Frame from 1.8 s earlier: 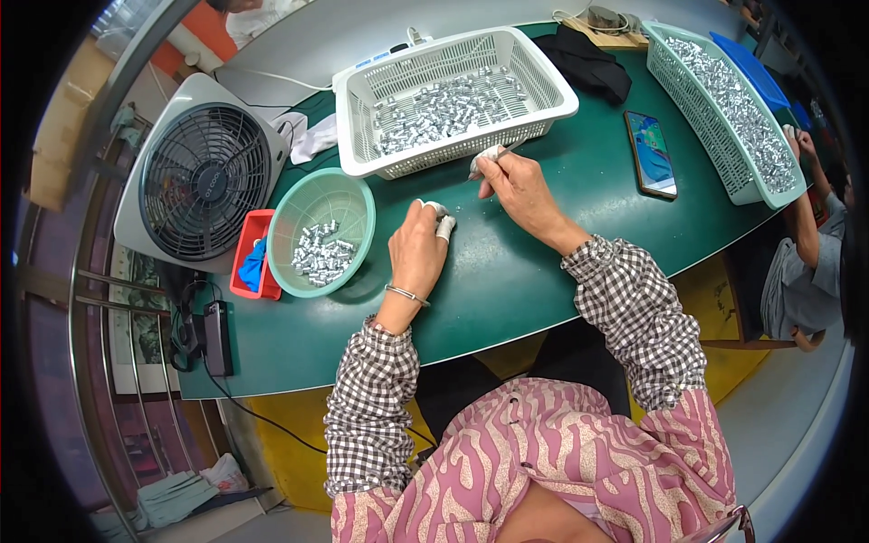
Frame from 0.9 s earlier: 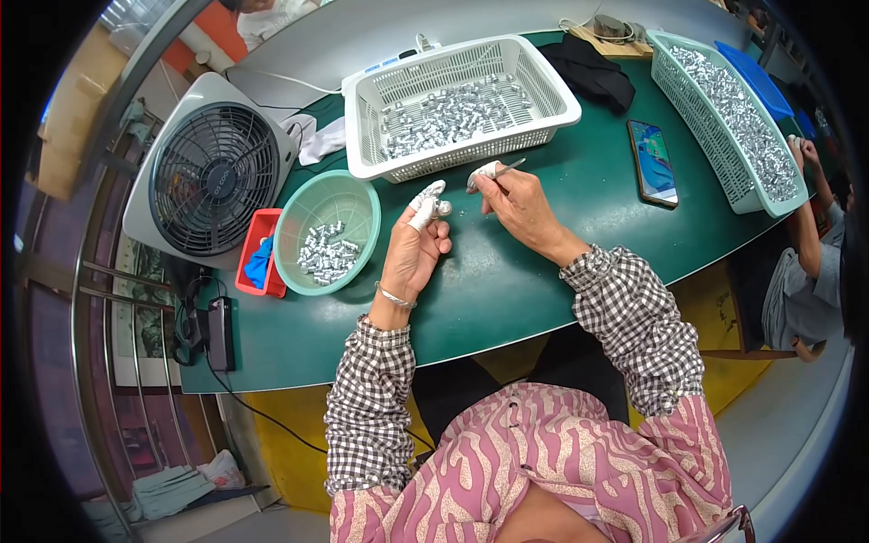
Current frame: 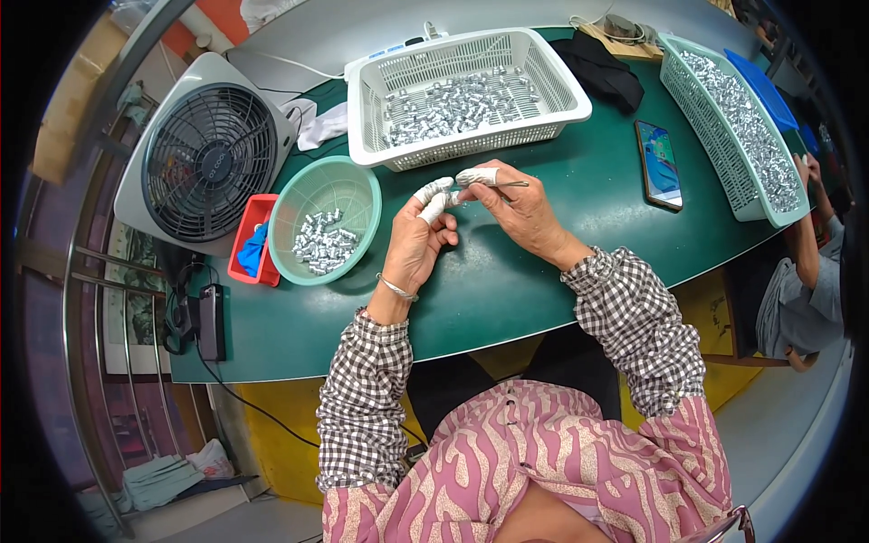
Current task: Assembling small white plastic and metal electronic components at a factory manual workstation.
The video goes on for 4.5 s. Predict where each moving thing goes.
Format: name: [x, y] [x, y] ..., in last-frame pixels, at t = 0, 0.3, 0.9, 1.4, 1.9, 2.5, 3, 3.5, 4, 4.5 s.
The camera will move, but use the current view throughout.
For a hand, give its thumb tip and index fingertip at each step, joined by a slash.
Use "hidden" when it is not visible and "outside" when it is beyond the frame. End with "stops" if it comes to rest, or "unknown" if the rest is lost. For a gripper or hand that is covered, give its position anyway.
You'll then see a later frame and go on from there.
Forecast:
thin metal scraping tool: [489, 186] [488, 186] [487, 201] [483, 219] [470, 220] [480, 215] [492, 198] [489, 213] [497, 204] [504, 185]
small silver metal part: [452, 194] [452, 195] [446, 195] [445, 198] [453, 204] [433, 196] [427, 196] [434, 197] [446, 200] [427, 198]
left hand: [439, 198]/[448, 185] [441, 199]/[451, 187] [435, 195]/[446, 185] [437, 196]/[457, 195] [442, 197]/[460, 201] [420, 190]/[439, 187] [417, 195]/[435, 188] [423, 194]/[440, 188] [436, 196]/[447, 192] [427, 191]/[434, 190]
right hand: [474, 191]/[464, 182] [473, 193]/[462, 185] [469, 203]/[465, 192] [468, 217]/[482, 217] [464, 221]/[477, 220] [470, 210]/[487, 216] [482, 189]/[482, 187] [470, 210]/[472, 207] [470, 206]/[474, 206] [479, 184]/[476, 192]

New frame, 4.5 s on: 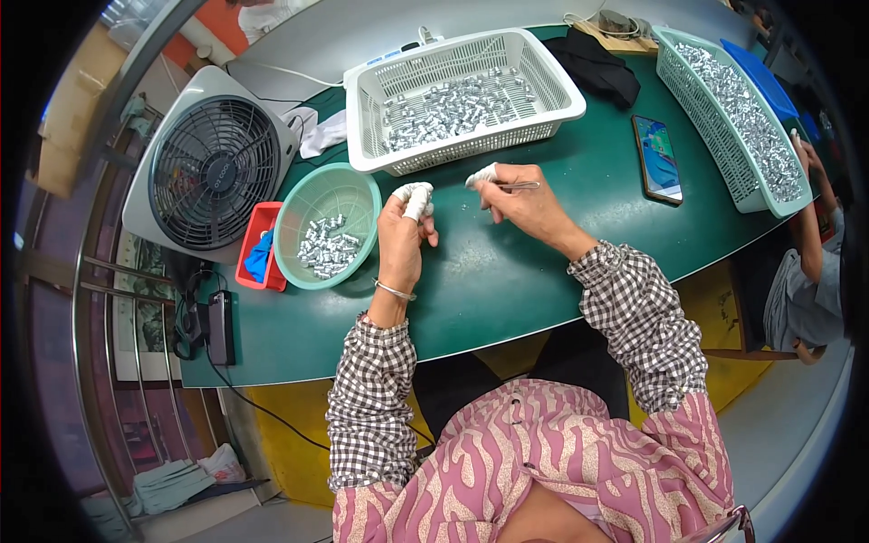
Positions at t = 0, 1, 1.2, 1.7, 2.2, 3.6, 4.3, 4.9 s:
thin metal scraping tool: [502, 186] [509, 176] [504, 173] [502, 182] [503, 183] [483, 219] [470, 228] [473, 218]
left hand: [427, 194]/[434, 194] [448, 130]/[441, 122] [392, 141]/[382, 133] [348, 214]/[338, 212] [432, 196]/[445, 186] [432, 196]/[451, 191] [440, 195]/[463, 202] [430, 193]/[455, 191]
right hand: [478, 186]/[475, 194] [492, 175]/[488, 177] [491, 174]/[487, 175] [488, 183]/[494, 186] [487, 178]/[486, 174] [469, 217]/[484, 218] [461, 225]/[473, 224] [456, 211]/[468, 218]

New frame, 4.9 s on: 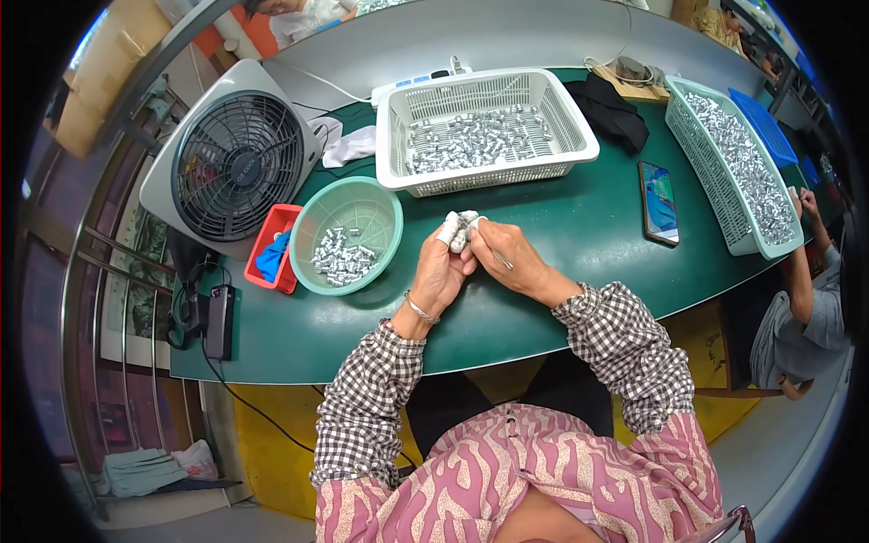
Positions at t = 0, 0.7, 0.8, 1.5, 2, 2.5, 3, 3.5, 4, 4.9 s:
thin metal scraping tool: [486, 243] [483, 250] [481, 252] [488, 245] [490, 239] [492, 237] [495, 219] [511, 212] [499, 223] [490, 217]
right hand: [471, 235]/[481, 242] [470, 237]/[481, 241] [470, 236]/[482, 241] [473, 240]/[483, 244] [476, 232]/[489, 238] [474, 229]/[485, 233] [483, 220]/[474, 222] [500, 211]/[488, 213] [487, 223]/[480, 218] [481, 230]/[480, 222]

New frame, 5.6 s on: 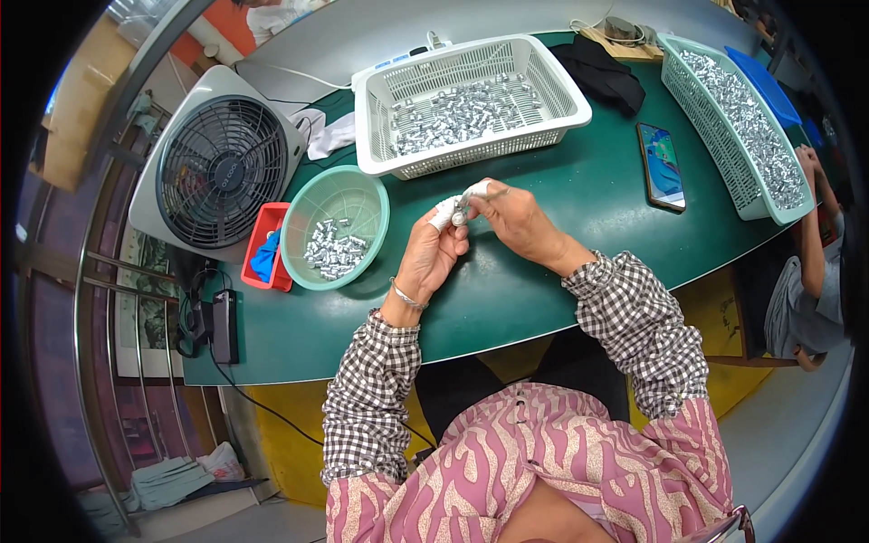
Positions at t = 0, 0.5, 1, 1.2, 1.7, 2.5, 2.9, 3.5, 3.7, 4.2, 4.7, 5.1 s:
thin metal scraping tool: [482, 197] [496, 174] [502, 165] [504, 167] [503, 168] [480, 203] [491, 188] [502, 169] [501, 172] [502, 169] [614, 203] [624, 210]
left hand: [449, 204]/[464, 201] [454, 204]/[468, 205] [452, 207]/[451, 203] [464, 225]/[448, 222] [456, 213]/[456, 214] [438, 206]/[454, 205] [445, 206]/[457, 210] [441, 202]/[437, 196] [456, 216]/[446, 208] [449, 205]/[439, 200] [459, 205]/[448, 200] [455, 200]/[445, 194]
right hand: [473, 206]/[471, 202] [485, 176]/[479, 187] [491, 169]/[487, 183] [492, 169]/[489, 183] [493, 171]/[488, 185] [470, 210]/[471, 205] [474, 202]/[472, 203] [491, 174]/[486, 184] [490, 176]/[487, 183] [499, 172]/[497, 183] [613, 199]/[597, 211] [627, 205]/[610, 211]

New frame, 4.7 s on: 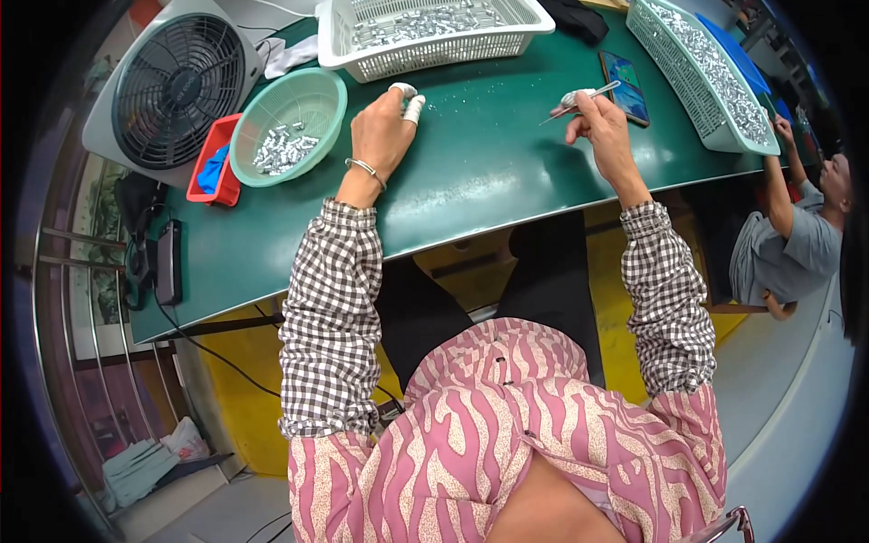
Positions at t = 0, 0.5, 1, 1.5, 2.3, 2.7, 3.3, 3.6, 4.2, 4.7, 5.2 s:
thin metal scraping tool: [581, 102] [591, 113] [591, 114] [591, 116] [592, 128] [591, 128] [589, 121] [590, 122] [587, 123] stops
right hand: [580, 97]/[565, 111] [594, 107]/[577, 114] [593, 107]/[576, 115] [595, 108]/[577, 116] [596, 119]/[578, 129] [593, 121]/[575, 130] [593, 114]/[577, 122] [592, 112]/[576, 121] [591, 114]/[574, 124] [585, 114]/[570, 125] [583, 115]/[569, 129]

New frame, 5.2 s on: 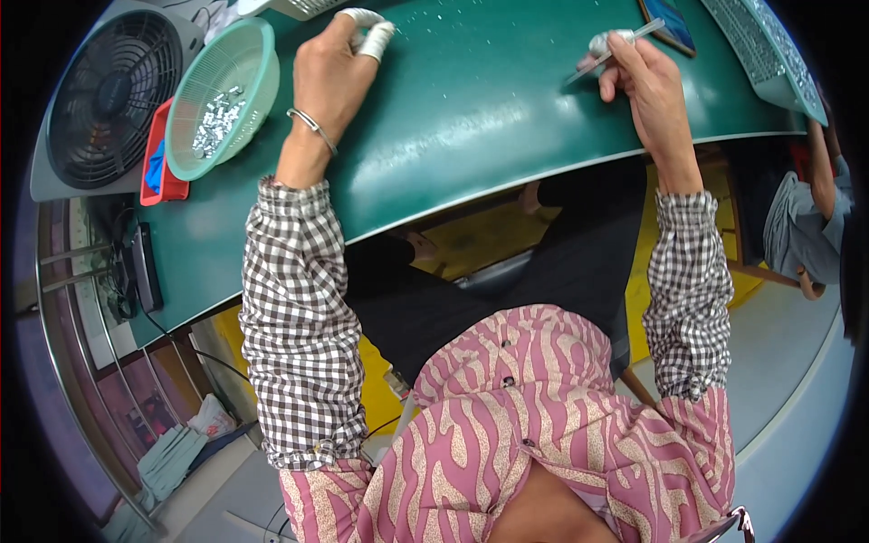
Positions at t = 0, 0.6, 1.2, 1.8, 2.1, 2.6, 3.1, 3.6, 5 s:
thin metal scraping tool: [615, 52] outside outside [429, 25] [441, 22] outside outside outside outside
left hand: [390, 35]/[377, 27] [358, 26]/[380, 22] [353, 29]/[382, 23] [370, 27]/[391, 27] [368, 25]/[389, 27] [375, 27]/[391, 30] [348, 26]/[352, 31] [381, 56]/[366, 51] [245, 104]/[246, 92]
right hand: [616, 38]/[597, 56] outside outside/[410, 3] [416, 28]/[400, 17] [423, 26]/[404, 16] [420, 11]/[406, 19] outside/[442, 1] outside outside

